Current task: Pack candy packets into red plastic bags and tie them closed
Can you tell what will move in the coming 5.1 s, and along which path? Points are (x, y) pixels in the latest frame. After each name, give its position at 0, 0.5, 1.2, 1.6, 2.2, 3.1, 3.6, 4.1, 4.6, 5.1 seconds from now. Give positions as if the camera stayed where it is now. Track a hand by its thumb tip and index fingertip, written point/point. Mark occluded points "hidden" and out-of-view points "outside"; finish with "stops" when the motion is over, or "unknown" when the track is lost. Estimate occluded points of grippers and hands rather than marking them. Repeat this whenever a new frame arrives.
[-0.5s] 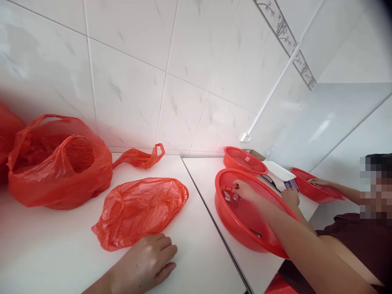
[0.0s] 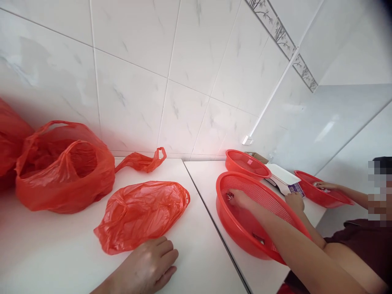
red plastic bag: (143, 214) (143, 214) (144, 205) (145, 207) (145, 207) (147, 210) (146, 209) (139, 194) (150, 194) (158, 179)
handful of candy packets: hidden (233, 180) (146, 216) (146, 216) (146, 216) (146, 216) (146, 216) hidden hidden hidden
dark red candy packet: (258, 239) hidden hidden hidden (238, 194) (135, 201) (135, 201) hidden hidden hidden
left hand: (172, 262)/(171, 267) (155, 239)/(173, 225) (160, 238)/(171, 233) (164, 239)/(174, 237) (158, 237)/(169, 233) (120, 215)/(120, 193) (108, 208)/(106, 196) (95, 198)/(92, 195) (90, 194)/(84, 196) (97, 120)/(87, 124)

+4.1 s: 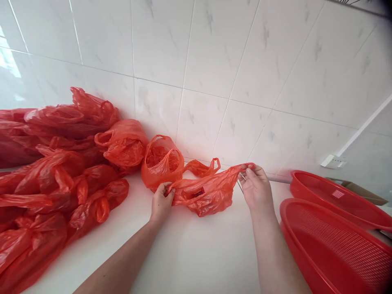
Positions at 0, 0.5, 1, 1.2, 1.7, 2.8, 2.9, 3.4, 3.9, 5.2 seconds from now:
red plastic bag: (205, 194) (213, 197) (220, 185) (223, 188) (218, 194) (202, 202) (204, 200) (207, 198) (209, 214) (204, 224)
left hand: (176, 189)/(173, 186) (175, 185)/(171, 185) (194, 137)/(188, 139) (201, 137)/(194, 138) (189, 141)/(182, 150) (194, 214)/(191, 190) (201, 207)/(196, 189) (190, 189)/(191, 186) (199, 196)/(204, 191) (198, 199)/(197, 193)
right hand: (246, 170)/(249, 168) (257, 172)/(258, 170) (285, 171)/(285, 172) (287, 170)/(287, 166) (288, 173)/(288, 163) (224, 225)/(225, 189) (217, 209)/(220, 184) (228, 194)/(224, 189) (218, 194)/(210, 192) (216, 197)/(207, 203)

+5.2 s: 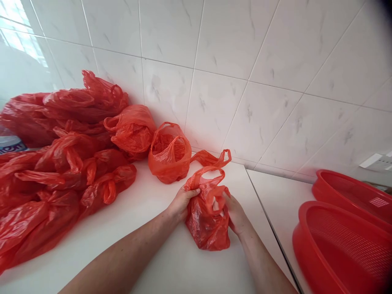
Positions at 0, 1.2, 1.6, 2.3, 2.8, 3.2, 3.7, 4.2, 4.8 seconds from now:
red plastic bag: (208, 216) (211, 220) (213, 221) (211, 223) (211, 224) (215, 224) (218, 221) (215, 207) (209, 203)
left hand: (203, 189)/(202, 183) (204, 186)/(210, 189) (205, 191)/(203, 175) (209, 197)/(213, 197) (205, 193)/(206, 197) (210, 201)/(213, 203) (208, 203)/(213, 207) (195, 187)/(200, 189) (191, 181)/(194, 180)
right hand: (223, 190)/(212, 195) (237, 187)/(218, 197) (231, 188)/(216, 192) (223, 201)/(221, 195) (218, 203)/(218, 193) (221, 200)/(217, 200) (232, 192)/(228, 188) (245, 194)/(251, 190) (243, 194)/(244, 190)

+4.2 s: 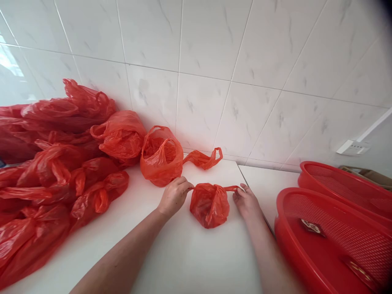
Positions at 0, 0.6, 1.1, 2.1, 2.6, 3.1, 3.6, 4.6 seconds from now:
red plastic bag: (209, 205) (203, 202) (207, 209) (91, 169) (97, 165) stops
red plastic bag: (202, 159) (202, 159) (202, 159) (202, 159) (202, 159) (206, 160) (211, 186) (209, 190)
left hand: (189, 187)/(193, 190) (185, 182)/(187, 181) unknown
right hand: (237, 189)/(243, 185) (235, 189)/(236, 185) (206, 203)/(202, 192) (215, 193)/(210, 189) (213, 192)/(209, 189) (226, 183)/(223, 179) (222, 189)/(221, 188) (231, 188)/(229, 187)

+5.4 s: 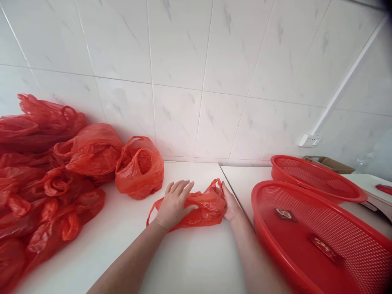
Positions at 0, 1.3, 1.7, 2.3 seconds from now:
red plastic bag: (199, 208) (188, 196) (189, 211) (195, 209)
left hand: (193, 202)/(193, 190) (175, 187)/(176, 180) (175, 198)/(185, 187) (183, 200)/(187, 201)
right hand: (224, 180)/(210, 190) (202, 201)/(193, 196) (196, 227)/(186, 233) (204, 217)/(193, 221)

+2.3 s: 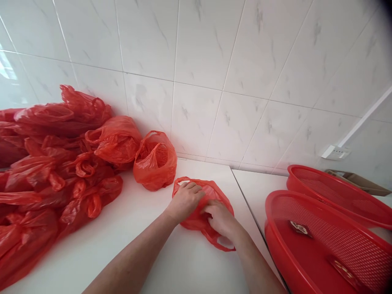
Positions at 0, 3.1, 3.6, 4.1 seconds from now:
red plastic bag: (205, 207) (202, 219) stops
handful of candy packets: (300, 228) hidden hidden (283, 215)
left hand: (195, 197)/(198, 199) (186, 187)/(186, 188) stops

